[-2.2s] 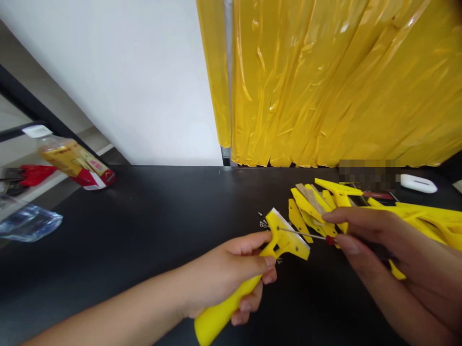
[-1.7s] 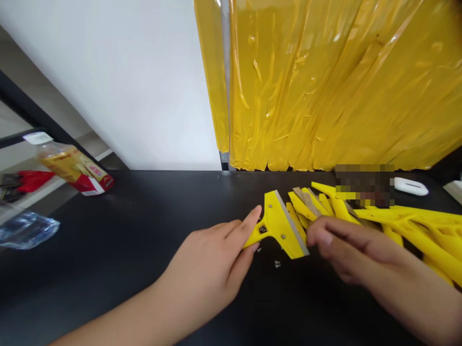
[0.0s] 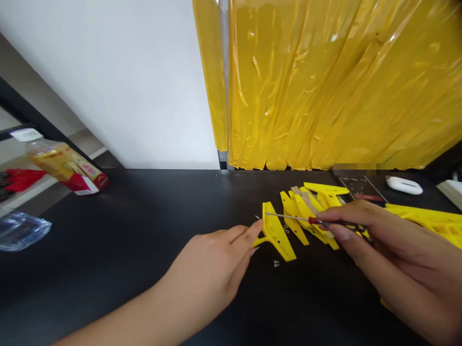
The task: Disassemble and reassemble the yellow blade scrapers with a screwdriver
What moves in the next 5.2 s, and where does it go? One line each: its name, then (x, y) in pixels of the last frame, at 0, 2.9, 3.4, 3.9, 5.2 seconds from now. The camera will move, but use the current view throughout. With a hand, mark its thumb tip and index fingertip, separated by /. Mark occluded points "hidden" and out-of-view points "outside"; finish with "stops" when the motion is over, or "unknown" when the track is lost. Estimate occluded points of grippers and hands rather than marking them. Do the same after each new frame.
yellow scraper handle: (261, 239) (206, 219) (224, 189) (209, 203) (217, 238)
screwdriver with red collar: (320, 222) hidden (324, 210) (318, 259) (335, 272)
left hand: (253, 250)/(273, 228) (218, 193)/(215, 172) (241, 219)/(245, 202) (218, 203)/(211, 207) (241, 207)/(233, 221)

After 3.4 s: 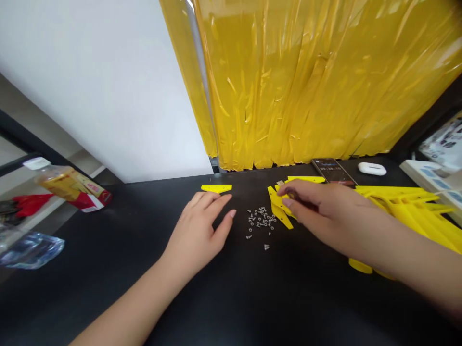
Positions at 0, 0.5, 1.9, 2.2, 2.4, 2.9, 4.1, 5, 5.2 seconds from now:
yellow scraper handle: (215, 190) (205, 204) (211, 229) (206, 238) (211, 216) (208, 200) (246, 245) (215, 278) (214, 278)
screwdriver with red collar: (292, 196) (298, 238) (311, 246) stops
metal scraper blade: hidden hidden (292, 199) (296, 190) (289, 187) (283, 197) (265, 241) (252, 236) (252, 236)
yellow blade clamp plate: hidden hidden hidden hidden hidden hidden (273, 202) (282, 201) (285, 202)
left hand: (232, 212)/(234, 199) (213, 203)/(208, 208) (229, 203)/(225, 216) (237, 213)/(233, 214) (229, 212)/(221, 219) (218, 203)/(210, 217) (263, 249)/(256, 267) (254, 229)/(244, 259) (256, 231)/(246, 259)
right hand: (286, 199)/(281, 199) (296, 239)/(292, 230) (303, 205)/(301, 199) (304, 188)/(297, 180) (297, 185)/(290, 186) (289, 197)/(291, 205) (266, 244)/(274, 255) (290, 210)/(284, 200) (292, 211)/(286, 196)

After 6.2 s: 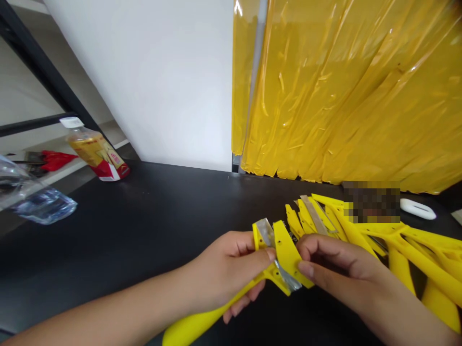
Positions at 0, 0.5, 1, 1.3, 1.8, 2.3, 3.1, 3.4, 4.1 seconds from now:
yellow scraper handle: (230, 304) (216, 324) (221, 317) (220, 323) (270, 255) (270, 236) (235, 273) (236, 277) (241, 286)
metal scraper blade: (278, 259) (281, 241) (280, 242) (282, 244) (286, 245) (290, 247) (265, 215) (268, 219) (279, 232)
yellow blade clamp plate: (290, 255) (283, 255) (281, 254) (279, 258) (283, 252) hidden hidden hidden hidden
left hand: (282, 251)/(273, 276) (289, 258)/(276, 279) (284, 263)/(275, 276) (284, 264)/(276, 279) (273, 266)/(272, 275) (260, 261)/(272, 250) (271, 230)/(261, 252) (273, 233)/(261, 257) (280, 250)/(273, 267)
right hand: (295, 260)/(306, 276) (285, 263)/(300, 276) (285, 257)/(293, 272) (283, 263)/(292, 277) (305, 270)/(302, 285) (290, 277)/(303, 299) (300, 252)/(288, 243) (299, 257)/(287, 257) (299, 260)/(302, 268)

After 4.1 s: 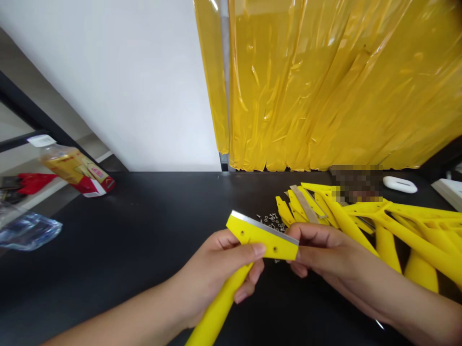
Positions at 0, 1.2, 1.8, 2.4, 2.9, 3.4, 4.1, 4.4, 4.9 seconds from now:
yellow scraper handle: (231, 285) (228, 290) (230, 293) (230, 295) (230, 301) (230, 288) (229, 288) (226, 287) (224, 289)
screwdriver with red collar: hidden hidden hidden hidden hidden hidden (319, 246) (309, 241) (296, 246)
metal scraper blade: (265, 227) (263, 227) (262, 226) (260, 227) (260, 229) (254, 221) (254, 223) (251, 220) (250, 219)
left hand: (266, 245)/(261, 262) (267, 243)/(259, 260) (268, 243)/(259, 263) (271, 245)/(265, 268) (273, 246)/(267, 272) (263, 237)/(247, 265) (264, 239)/(250, 269) (259, 235)/(247, 264) (258, 234)/(247, 263)
right hand: (286, 252)/(290, 259) (288, 253)/(275, 250) (285, 251)/(282, 257) (283, 254)/(287, 268) (284, 254)/(289, 276) unknown

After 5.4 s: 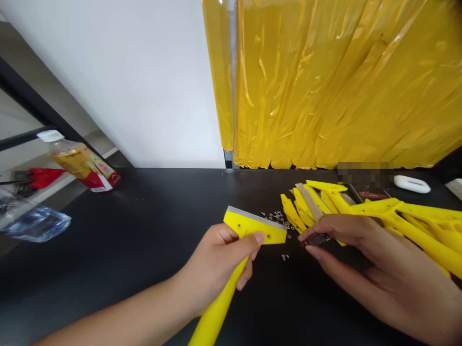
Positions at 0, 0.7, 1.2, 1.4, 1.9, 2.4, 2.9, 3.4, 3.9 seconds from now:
screwdriver with red collar: (309, 241) (309, 241) (315, 221) (314, 219) (310, 227) (314, 229) (329, 225) (327, 225) (325, 221)
small metal screw: hidden hidden hidden hidden hidden hidden hidden (278, 252) (273, 243)
right hand: (316, 249)/(307, 232) (318, 250)/(307, 234) (320, 229)/(320, 212) (319, 226)/(321, 210) (317, 236)/(312, 217) (318, 237)/(307, 224) (330, 236)/(331, 210) (334, 216)/(341, 205) (336, 214)/(342, 205)

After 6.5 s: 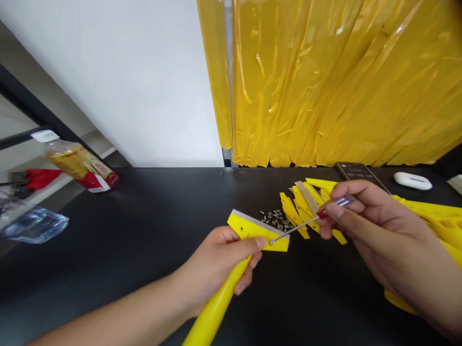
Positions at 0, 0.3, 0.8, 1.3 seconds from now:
screwdriver with red collar: (320, 215) (323, 223) (322, 228) (323, 231)
right hand: (330, 207)/(331, 199) (331, 219)/(337, 205) (327, 230)/(338, 211) (329, 230)/(342, 215)

